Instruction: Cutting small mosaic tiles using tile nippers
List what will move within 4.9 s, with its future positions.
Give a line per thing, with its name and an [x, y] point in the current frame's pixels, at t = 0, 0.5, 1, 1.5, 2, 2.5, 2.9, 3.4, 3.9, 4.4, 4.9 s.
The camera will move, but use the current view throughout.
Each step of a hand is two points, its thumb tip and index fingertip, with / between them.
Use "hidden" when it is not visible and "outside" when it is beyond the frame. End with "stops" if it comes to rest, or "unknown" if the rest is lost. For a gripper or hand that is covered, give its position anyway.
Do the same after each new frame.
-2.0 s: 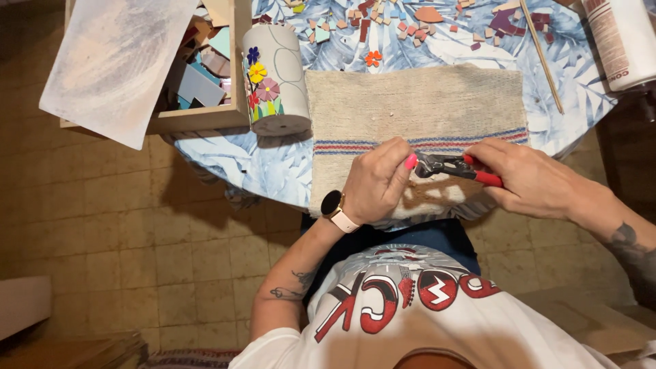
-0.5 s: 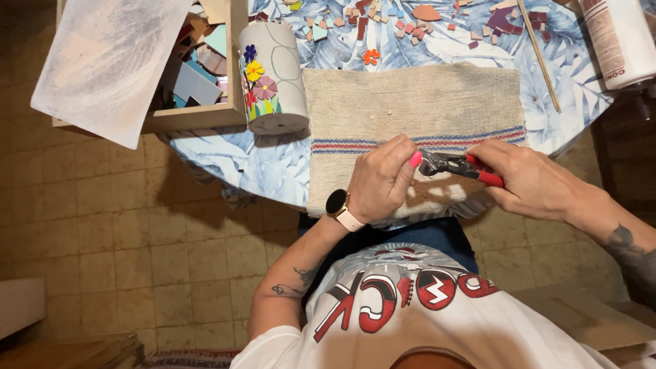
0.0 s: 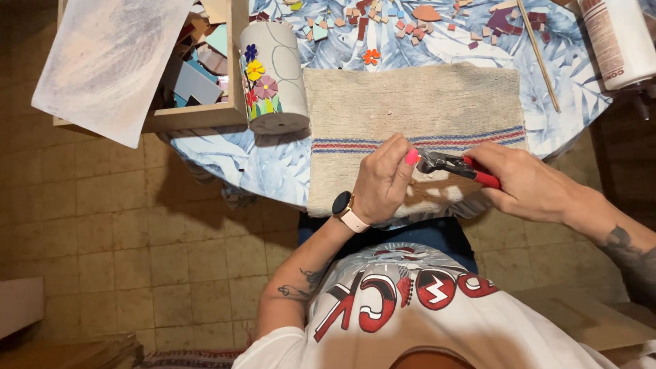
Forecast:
red-handled tile nippers: [458, 166] [459, 167] [465, 172] [466, 173] [466, 169] [467, 171] [469, 173] [471, 172] [474, 177] [479, 134] [469, 124]
small orange tile petal: hidden hidden [421, 168] [422, 170] [422, 168] [422, 167] [425, 170] [429, 169] [426, 161] [422, 153] [403, 103]
left hand: [412, 154]/[412, 165] [415, 156]/[407, 169] [418, 160]/[409, 166] [419, 161]/[407, 168] [417, 159]/[413, 165] [420, 159]/[412, 169] [422, 161]/[414, 168] [428, 160]/[421, 166] [432, 167]/[429, 169] [419, 144]/[407, 161] [397, 96]/[395, 111]
right hand: [486, 189]/[471, 171] [489, 186]/[474, 172] [492, 191]/[465, 164] [495, 190]/[467, 163] [494, 186]/[473, 169] [501, 189]/[494, 178] [500, 192]/[471, 166] [504, 192]/[474, 166] [497, 193]/[491, 185] [467, 154]/[497, 120] [419, 113]/[415, 92]

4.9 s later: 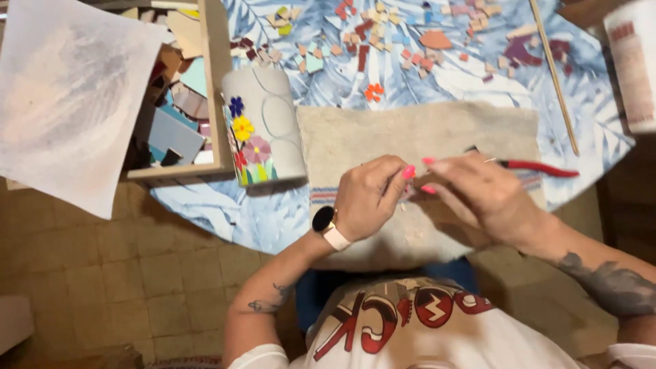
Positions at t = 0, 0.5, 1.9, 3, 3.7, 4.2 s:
small orange tile petal: [415, 175] [390, 100] [377, 92] [383, 94] stops
left hand: [409, 171]/[406, 180] [388, 157]/[385, 148] [398, 180]/[389, 180] stops
right hand: [434, 185]/[430, 163] [397, 103]/[395, 101] [375, 100]/[378, 91] [383, 102]/[384, 86] stops

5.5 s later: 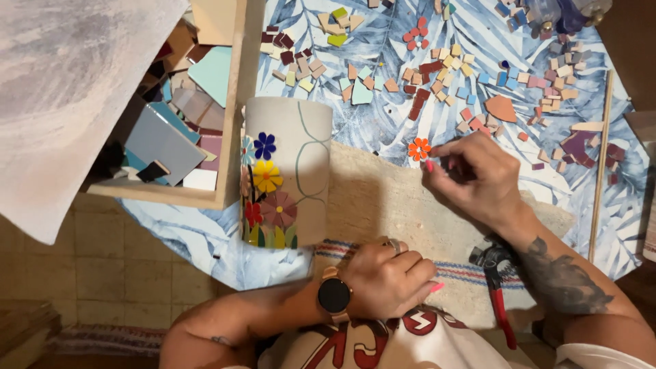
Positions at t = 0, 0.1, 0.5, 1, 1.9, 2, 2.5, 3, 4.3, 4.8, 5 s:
left hand: [438, 284]/[421, 275] [440, 296]/[425, 279] [446, 338]/[426, 307] outside [320, 368]/[305, 356] [302, 355]/[312, 337] [338, 339]/[359, 342] [335, 318]/[351, 303] [337, 324]/[355, 313] stops
right hand: [431, 163]/[439, 154] [450, 167]/[454, 154] [493, 299]/[504, 300] [478, 357]/[477, 365] [456, 328]/[459, 336] [457, 327]/[459, 336] [490, 311]/[483, 302] [473, 280]/[482, 275] [462, 75]/[462, 61] [370, 19]/[364, 5] [359, 24]/[356, 7]

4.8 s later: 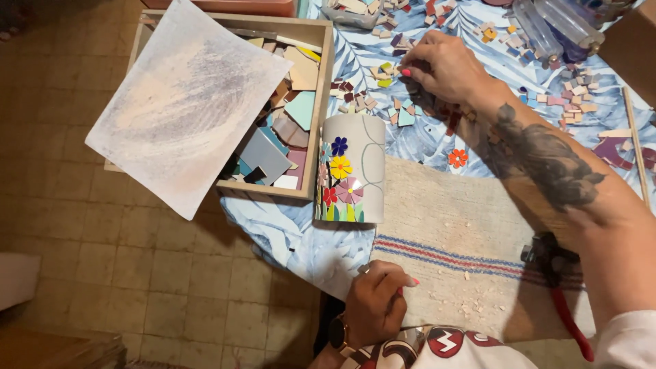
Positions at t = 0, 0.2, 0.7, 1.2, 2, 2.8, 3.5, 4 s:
red-handled tile nippers: [556, 265] [556, 265] [556, 265] [556, 265] [556, 265] [556, 265] [573, 267] outside
lime-green tile piece: [383, 76] [383, 76] [388, 77] [393, 78] [477, 173] [480, 325] [485, 335] [465, 312]
left hand: [397, 292]/[412, 282] [398, 293]/[412, 283] [393, 293]/[409, 283] [395, 298]/[411, 288] [401, 305]/[417, 300] [480, 334]/[477, 326] [485, 345]/[481, 337] [471, 322]/[468, 309]
right hand: [410, 70]/[405, 62] [402, 74]/[399, 63] [377, 75]/[378, 64] [404, 69]/[405, 86] [487, 163]/[485, 182] [550, 312]/[575, 307] [574, 296]/[590, 306] outside

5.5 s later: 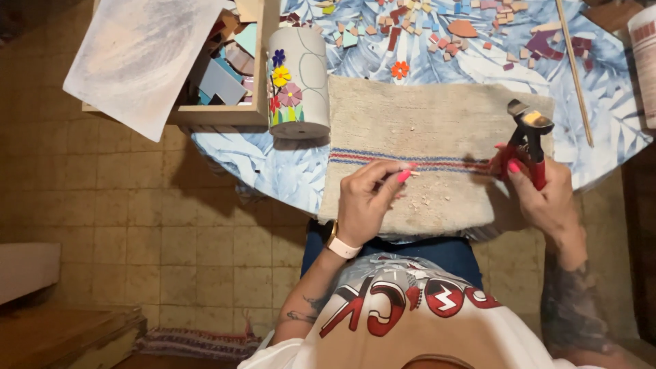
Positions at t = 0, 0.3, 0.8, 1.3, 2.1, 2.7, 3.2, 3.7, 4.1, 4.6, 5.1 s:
red-handled tile nippers: [527, 146] [501, 157] [458, 170] [456, 175] [456, 177] [469, 166] [508, 148] [543, 183] [541, 195] [529, 217] [510, 193]
left hand: [403, 176]/[409, 168] [406, 170]/[404, 164] [406, 170]/[405, 166] [408, 173]/[407, 168] [407, 175]/[406, 172] [405, 167]/[426, 150] [402, 132]/[420, 115] [410, 39]/[406, 49] [350, 280]/[338, 273] [391, 246]/[392, 235] [417, 218]/[419, 216]
right hand: [510, 167]/[500, 153] [516, 182]/[504, 150] [481, 189]/[480, 171] [482, 193]/[475, 173] [480, 196]/[480, 181] [499, 187]/[501, 177] [497, 175]/[501, 163] [525, 203]/[520, 200] [512, 217]/[504, 210] [505, 237]/[502, 228] [464, 220]/[469, 208]

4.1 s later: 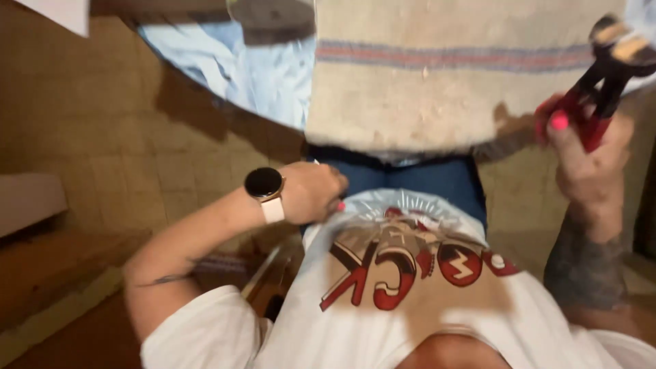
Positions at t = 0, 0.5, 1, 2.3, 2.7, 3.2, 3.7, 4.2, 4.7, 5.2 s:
red-handled tile nippers: [601, 85] [576, 118] [561, 81] [541, 58] [498, 92] [493, 93] [495, 90] [495, 94] [495, 93] [499, 97]
lime-green tile piece: hidden hidden hidden hidden [466, 45] [459, 50] [452, 54] hidden hidden hidden
left hand: [344, 200]/[331, 193] [393, 163]/[395, 150] [427, 121]/[431, 118] [466, 30]/[442, 71] [462, 32]/[446, 53] [452, 47]/[435, 60] [446, 46]/[437, 60] [445, 54]/[438, 65] [449, 53]/[434, 75] [450, 67]/[442, 73]
right hand: [554, 118]/[541, 111] [537, 145]/[534, 134] [489, 124]/[498, 107] [526, 93]/[521, 65] [509, 120]/[508, 92] [511, 121]/[506, 94] [519, 124]/[516, 102] [515, 123]/[514, 98] [517, 122]/[515, 102] [522, 123]/[519, 105]

